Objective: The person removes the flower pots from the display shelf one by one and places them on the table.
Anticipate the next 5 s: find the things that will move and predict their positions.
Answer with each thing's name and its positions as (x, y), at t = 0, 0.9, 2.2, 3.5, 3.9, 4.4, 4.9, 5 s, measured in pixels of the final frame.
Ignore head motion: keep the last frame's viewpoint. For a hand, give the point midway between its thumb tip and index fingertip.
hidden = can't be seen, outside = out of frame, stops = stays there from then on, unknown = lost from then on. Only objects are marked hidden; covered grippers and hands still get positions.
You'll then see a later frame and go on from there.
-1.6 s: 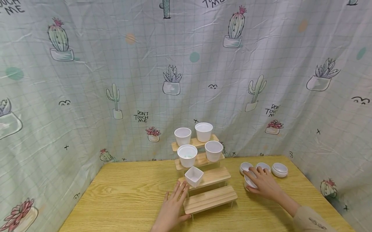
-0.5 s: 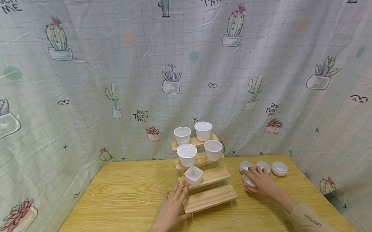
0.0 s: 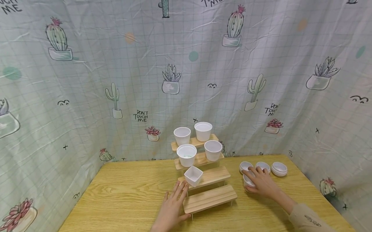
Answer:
right hand: (242, 179) (238, 179) (220, 182) (198, 182) (193, 182) (189, 181) (186, 182) (185, 182)

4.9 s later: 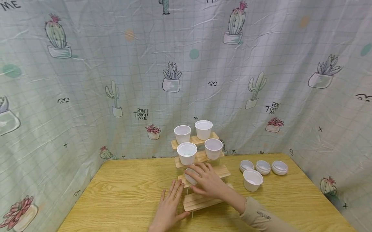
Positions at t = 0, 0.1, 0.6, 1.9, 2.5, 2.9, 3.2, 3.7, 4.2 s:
small square white pot: (193, 175) (193, 175) (193, 175) (199, 176) (202, 177) (206, 179) (209, 180) (217, 183) (226, 184)
right hand: (186, 180) (186, 180) (185, 180) (190, 178) (192, 181) (197, 183) (201, 184) (208, 186) (217, 187)

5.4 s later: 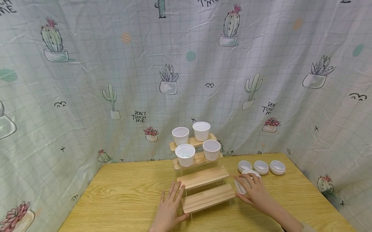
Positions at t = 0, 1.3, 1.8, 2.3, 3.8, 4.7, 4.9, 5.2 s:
small square white pot: (243, 186) (259, 186) (266, 185) (271, 183) (269, 178) stops
right hand: (234, 187) (251, 188) (258, 185) (262, 184) (261, 181) stops

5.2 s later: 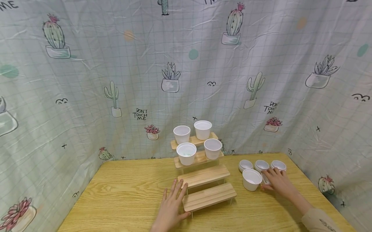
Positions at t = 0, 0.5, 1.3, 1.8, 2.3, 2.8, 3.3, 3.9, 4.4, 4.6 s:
right hand: (261, 180) (261, 180) (264, 181) (251, 180) (241, 177) (231, 173) (221, 163) (211, 153) (206, 149) (205, 148)

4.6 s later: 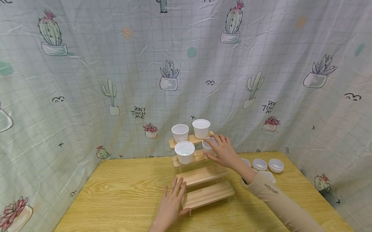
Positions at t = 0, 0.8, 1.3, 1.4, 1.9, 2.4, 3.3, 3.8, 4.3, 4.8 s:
round white pot: (211, 148) (211, 147) (212, 147) (212, 147) (213, 148) (216, 150) (221, 155) (225, 163) (231, 169) (239, 176)
right hand: (203, 147) (200, 146) (201, 147) (201, 147) (203, 148) (205, 151) (211, 156) (214, 164) (219, 170) (227, 178)

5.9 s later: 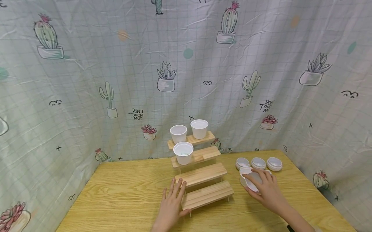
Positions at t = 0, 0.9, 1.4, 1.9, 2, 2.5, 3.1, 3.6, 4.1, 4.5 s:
round white pot: (254, 182) (268, 183) (275, 183) (281, 181) (283, 179) (285, 177) (286, 176) (284, 175) stops
right hand: (243, 183) (258, 183) (264, 183) (270, 178) (271, 177) (275, 173) (277, 172) (275, 171) stops

